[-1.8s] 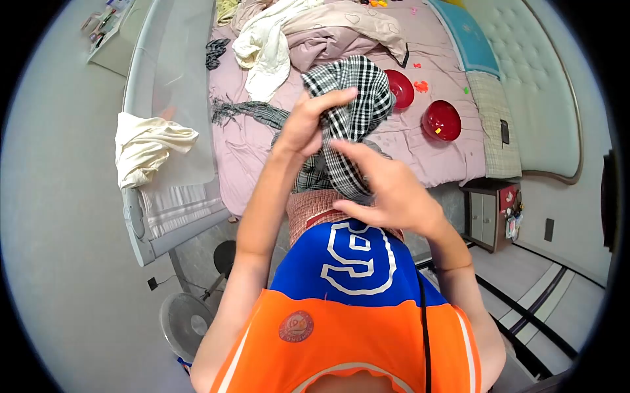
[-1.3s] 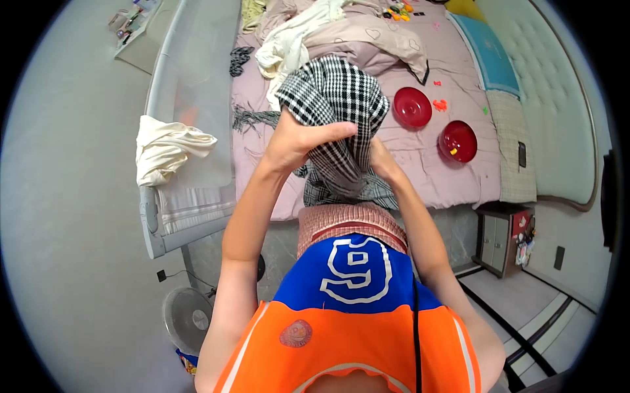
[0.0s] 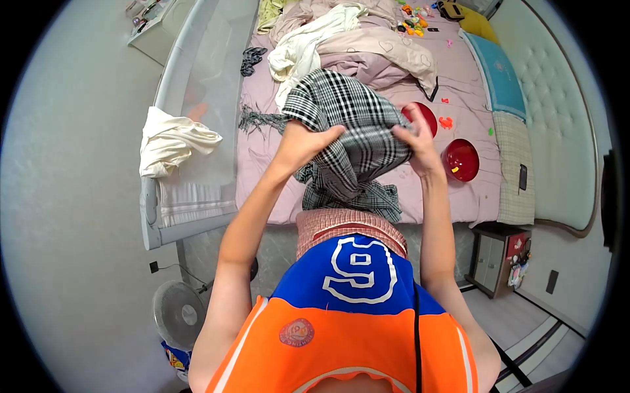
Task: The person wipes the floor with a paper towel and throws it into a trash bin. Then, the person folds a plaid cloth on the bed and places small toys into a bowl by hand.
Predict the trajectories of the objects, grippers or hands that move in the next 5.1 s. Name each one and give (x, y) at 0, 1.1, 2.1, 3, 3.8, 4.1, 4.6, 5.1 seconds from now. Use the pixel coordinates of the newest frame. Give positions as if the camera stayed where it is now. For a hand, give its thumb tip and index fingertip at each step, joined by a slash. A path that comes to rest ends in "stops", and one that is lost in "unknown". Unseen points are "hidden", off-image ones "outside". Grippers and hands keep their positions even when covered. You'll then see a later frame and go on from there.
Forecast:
black and white plaid cloth: (349, 133) (380, 82) hidden (347, 141) (339, 152) (347, 153) (344, 173) (342, 194)

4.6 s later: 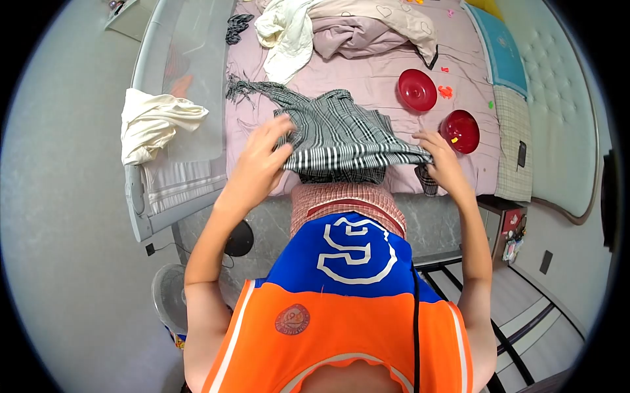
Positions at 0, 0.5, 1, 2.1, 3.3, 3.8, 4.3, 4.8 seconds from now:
black and white plaid cloth: (345, 147) (346, 175) (341, 95) (339, 40) (333, 81) (322, 95) (322, 111) (324, 116)
left hand: (282, 157)/(286, 146) (244, 169)/(238, 160) (278, 49)/(283, 37) outside (324, 102)/(319, 105) (278, 106)/(277, 106) (291, 148)/(281, 148) (302, 155)/(300, 152)
right hand: (431, 161)/(420, 146) (468, 172)/(457, 156) (416, 57)/(408, 48) outside (334, 158)/(342, 156) (292, 167)/(301, 169) (321, 162)/(330, 156) (344, 165)/(346, 170)

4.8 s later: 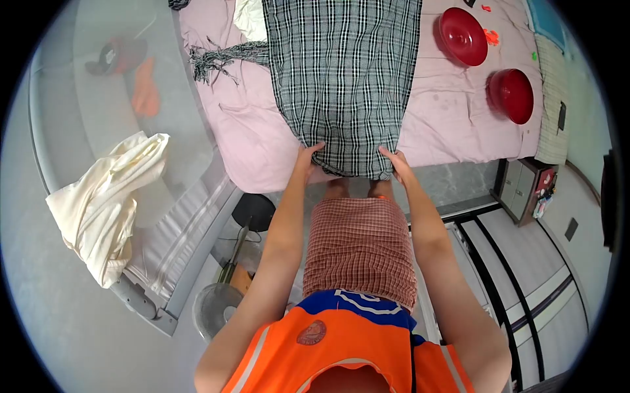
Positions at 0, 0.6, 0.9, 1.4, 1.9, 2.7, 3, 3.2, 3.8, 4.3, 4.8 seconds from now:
black and white plaid cloth: (343, 79) (348, 92) (345, 96) (348, 98) (354, 104) (351, 94) (347, 67) (350, 50) (363, 9) outside outside
left hand: (322, 143)/(317, 135) (315, 163)/(305, 135) (311, 163)/(298, 150) (316, 174)/(299, 166) (307, 172)/(297, 169) (295, 184)/(288, 182) (298, 185)/(291, 185) (298, 182)/(286, 176) (339, 37)/(327, 21) outside unknown
right hand: (382, 148)/(382, 150) (415, 125)/(427, 137) (417, 110)/(411, 114) (381, 165)/(385, 160) (417, 160)/(416, 155) (416, 190)/(419, 191) (415, 192)/(417, 196) (419, 187)/(427, 183) (407, 26)/(417, 18) unknown

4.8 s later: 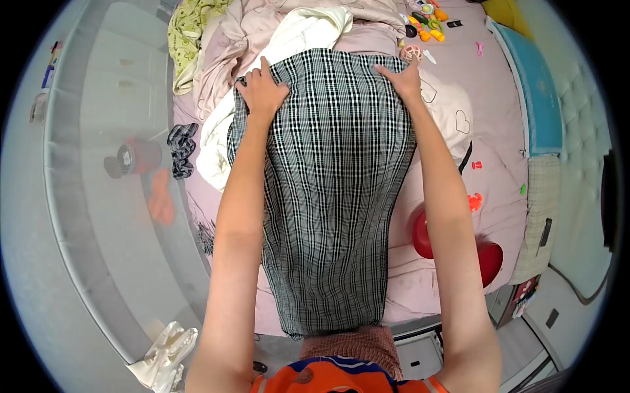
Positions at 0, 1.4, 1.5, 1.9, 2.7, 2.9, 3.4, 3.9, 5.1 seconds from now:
black and white plaid cloth: (327, 177) (310, 297) (309, 307) (311, 348) (322, 349) (322, 339) (327, 306) (325, 310) (330, 294)
left hand: (278, 85)/(262, 62) (145, 233)/(140, 226) (148, 256)/(142, 252) (188, 335)/(187, 337) (265, 366)/(268, 367) (273, 362)/(276, 362) (288, 348)/(289, 344) (296, 316)/(295, 314) (278, 260)/(277, 246)
right hand: (376, 68)/(411, 56) (479, 169)/(481, 157) (482, 193)/(484, 182) (456, 302)/(458, 296) (397, 354)/(394, 353) (389, 355)/(386, 354) (376, 348)/(377, 346) (353, 321)/(361, 319) (378, 244)/(382, 238)

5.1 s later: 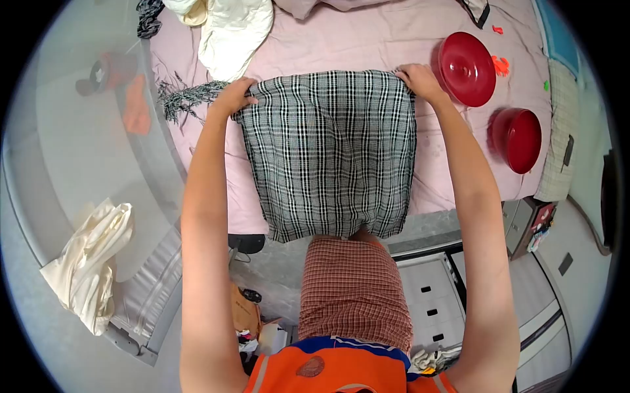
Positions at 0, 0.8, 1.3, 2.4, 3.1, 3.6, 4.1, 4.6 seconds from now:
black and white plaid cloth: (330, 152) (329, 159) (332, 159) (341, 200) (351, 176) (352, 164) (340, 157) (335, 158)
gray fringed scarf: (194, 96) (194, 96) (194, 96) (240, 169) (236, 143) (245, 137) (222, 125) (216, 120)
left hand: (255, 99)/(255, 82) (273, 103)/(272, 87) (271, 118)/(273, 99) (276, 207)/(276, 188) (358, 95)/(354, 78) (354, 100)/(350, 94) (269, 126)/(273, 98) (267, 127)/(273, 111)
right hand: (396, 72)/(400, 69) (382, 97)/(376, 79) (374, 103)/(375, 85) (408, 201)/(403, 187) (406, 124)/(395, 116) (374, 95)/(374, 88) (379, 103)/(379, 81) (383, 107)/(378, 89)

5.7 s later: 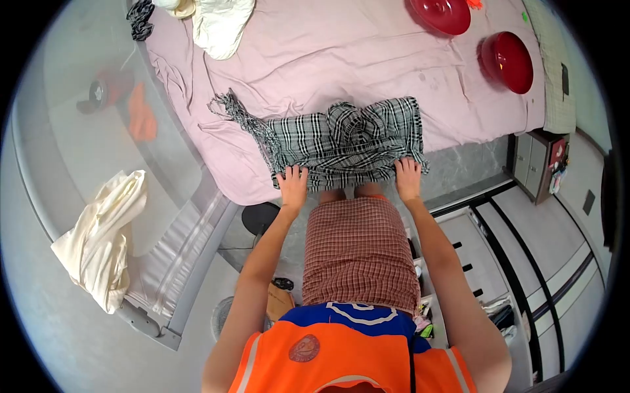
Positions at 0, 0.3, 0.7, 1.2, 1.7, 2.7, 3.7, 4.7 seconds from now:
black and white plaid cloth: (346, 147) (350, 147) (367, 153) (392, 131) (423, 115) (389, 103) (350, 132) (343, 128)
gray fringed scarf: (244, 118) (244, 118) (244, 118) (257, 122) (279, 119) (265, 119) stops
left hand: (303, 184)/(303, 171) (323, 187)/(313, 174) (394, 130)/(394, 102) (417, 95)/(421, 78) (450, 73)/(456, 53) (417, 139)/(422, 115) (355, 182)/(348, 162) (351, 121)/(336, 104)
right hand: (397, 171)/(396, 162) (389, 176)/(396, 165) (412, 151)/(429, 147) (431, 131)/(435, 121) (472, 123)/(483, 113) (456, 95)/(455, 88) (324, 181)/(322, 170) (330, 94)/(334, 73)

